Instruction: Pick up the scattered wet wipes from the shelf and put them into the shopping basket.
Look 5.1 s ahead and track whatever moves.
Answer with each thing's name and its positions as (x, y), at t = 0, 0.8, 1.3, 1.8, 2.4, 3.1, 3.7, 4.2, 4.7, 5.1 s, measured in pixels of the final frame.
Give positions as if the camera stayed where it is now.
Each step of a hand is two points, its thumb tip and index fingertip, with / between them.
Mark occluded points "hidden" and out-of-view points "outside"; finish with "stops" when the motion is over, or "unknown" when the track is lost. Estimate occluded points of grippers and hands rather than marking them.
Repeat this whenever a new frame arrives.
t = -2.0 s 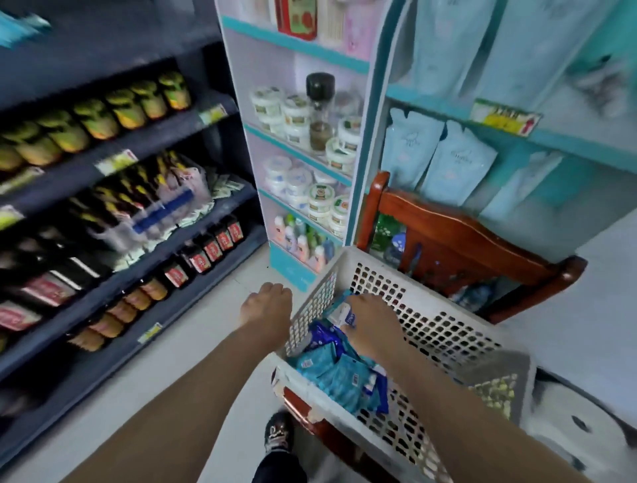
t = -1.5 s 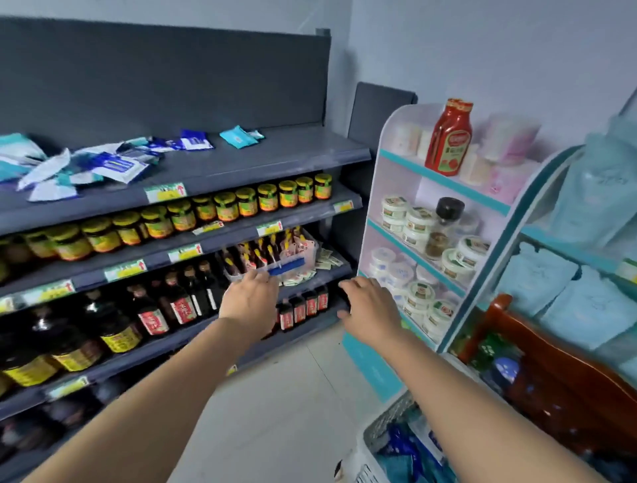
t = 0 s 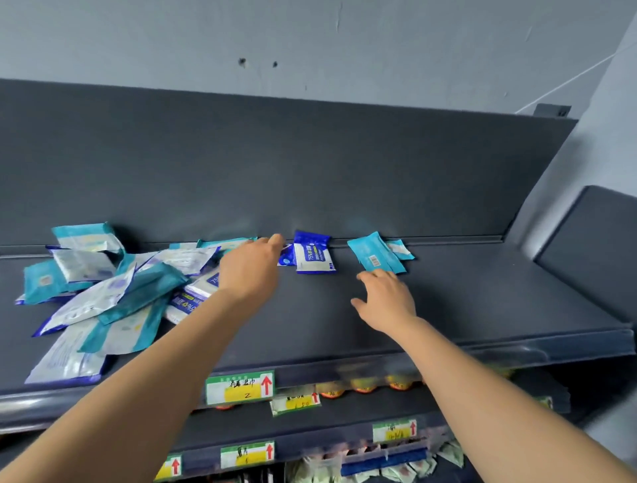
blue and white wet wipe packs: (314, 253) (331, 265) (328, 272) (376, 266) outside hidden hidden outside outside outside
teal wet wipe packs: (378, 253) (370, 257) (363, 260) (435, 258) outside hidden hidden outside outside outside
left hand: (262, 259)/(275, 243) (340, 257)/(312, 241) (335, 261)/(303, 232) (384, 255)/(333, 228) outside/(489, 381) unknown
right hand: (350, 295)/(357, 271) (357, 257)/(387, 246) (354, 264)/(373, 257) (425, 261)/(442, 263) outside unknown

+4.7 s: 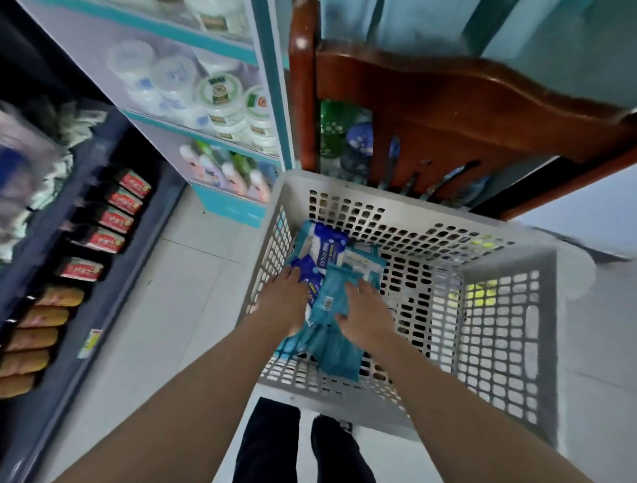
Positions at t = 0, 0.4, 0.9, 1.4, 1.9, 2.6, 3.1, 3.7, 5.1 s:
left hand: (299, 311)/(304, 279) (252, 315)/(245, 277) outside unknown
right hand: (336, 309)/(347, 276) (309, 303)/(315, 265) outside unknown

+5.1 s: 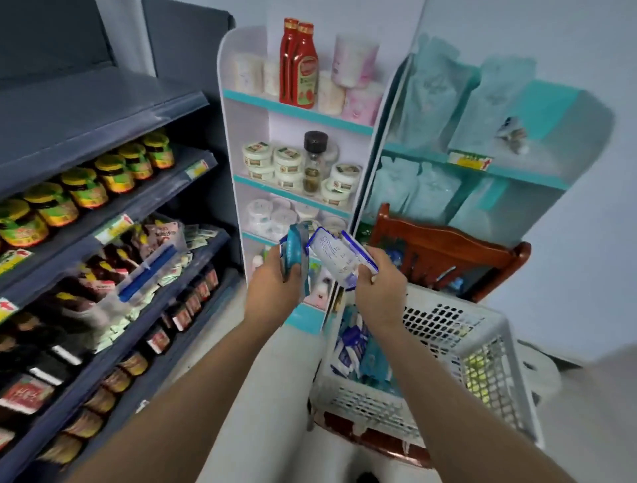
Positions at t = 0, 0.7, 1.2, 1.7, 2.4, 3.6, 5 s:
teal and white-blue wet wipe packs: (293, 250) (371, 322) (354, 338) (359, 335) hidden hidden hidden
white and blue alcohol wipe packs: (340, 255) (400, 338) (376, 367) (378, 378) stops
left hand: (295, 262)/(287, 256) (375, 334)/(368, 319) (356, 373)/(359, 349) (350, 365)/(354, 341) (270, 327)/(263, 313) outside outside
right hand: (365, 265)/(363, 250) (413, 340)/(405, 323) (378, 384)/(378, 358) (384, 368)/(381, 347) (322, 307)/(313, 282) outside outside

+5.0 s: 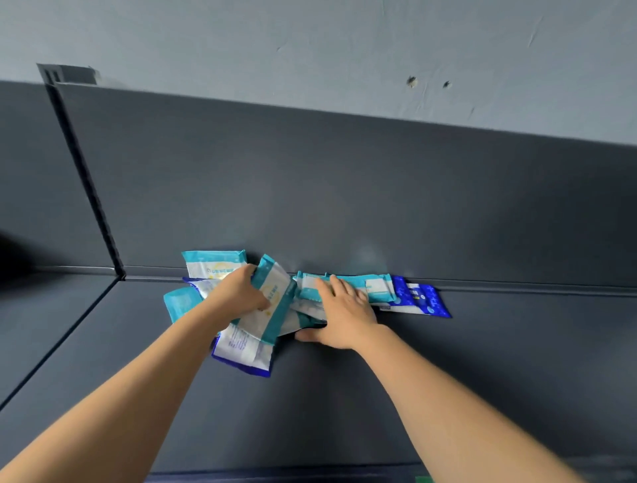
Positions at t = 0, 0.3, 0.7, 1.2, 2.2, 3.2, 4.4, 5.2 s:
teal-edged and blue-edged white wipe packs: (257, 317) (258, 314) (309, 266) (528, 388) hidden hidden hidden hidden
blue alcohol wipe pack with teal pack: (314, 297) (317, 292) (358, 268) outside hidden hidden hidden hidden
left hand: (268, 303)/(261, 276) (273, 299)/(270, 269) (316, 259)/(311, 226) (537, 378)/(527, 322) unknown
right hand: (296, 327)/(317, 277) (324, 312)/(317, 274) (381, 275)/(391, 261) outside unknown

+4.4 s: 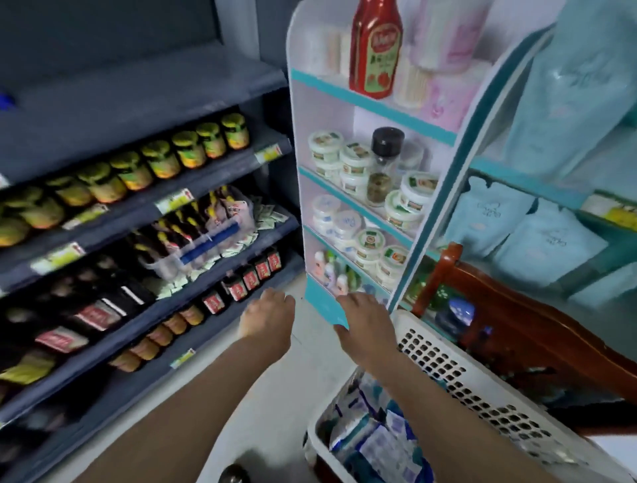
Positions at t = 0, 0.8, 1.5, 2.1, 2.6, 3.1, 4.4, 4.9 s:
teal and white wet wipe packs: outside outside outside outside outside outside (175, 231) (369, 361)
teal wipe pack with white-blue pack: outside outside outside outside outside outside (219, 220) (414, 367)
left hand: (283, 325)/(287, 303) outside outside outside outside outside (191, 254)/(197, 233) (358, 375)/(375, 357)
right hand: (333, 321)/(338, 297) outside outside outside outside outside (240, 250)/(268, 229) (406, 388)/(430, 381)

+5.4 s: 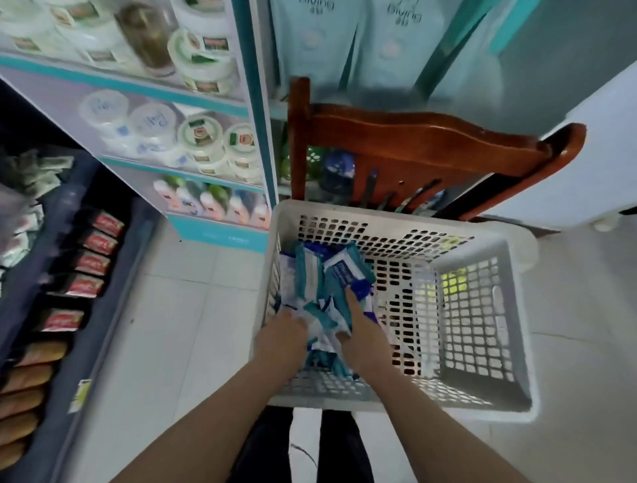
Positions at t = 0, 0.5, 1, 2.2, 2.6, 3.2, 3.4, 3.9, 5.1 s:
teal and white wet wipe packs: (311, 324) (303, 319) (312, 337) hidden hidden hidden hidden hidden hidden
teal wipe pack with white-blue pack: (338, 309) (336, 335) (343, 363) hidden hidden hidden hidden hidden hidden
left hand: (295, 340)/(300, 321) (306, 353)/(319, 316) (283, 340)/(284, 320) unknown
right hand: (340, 327)/(352, 284) (349, 345)/(351, 315) (333, 324)/(332, 291) unknown

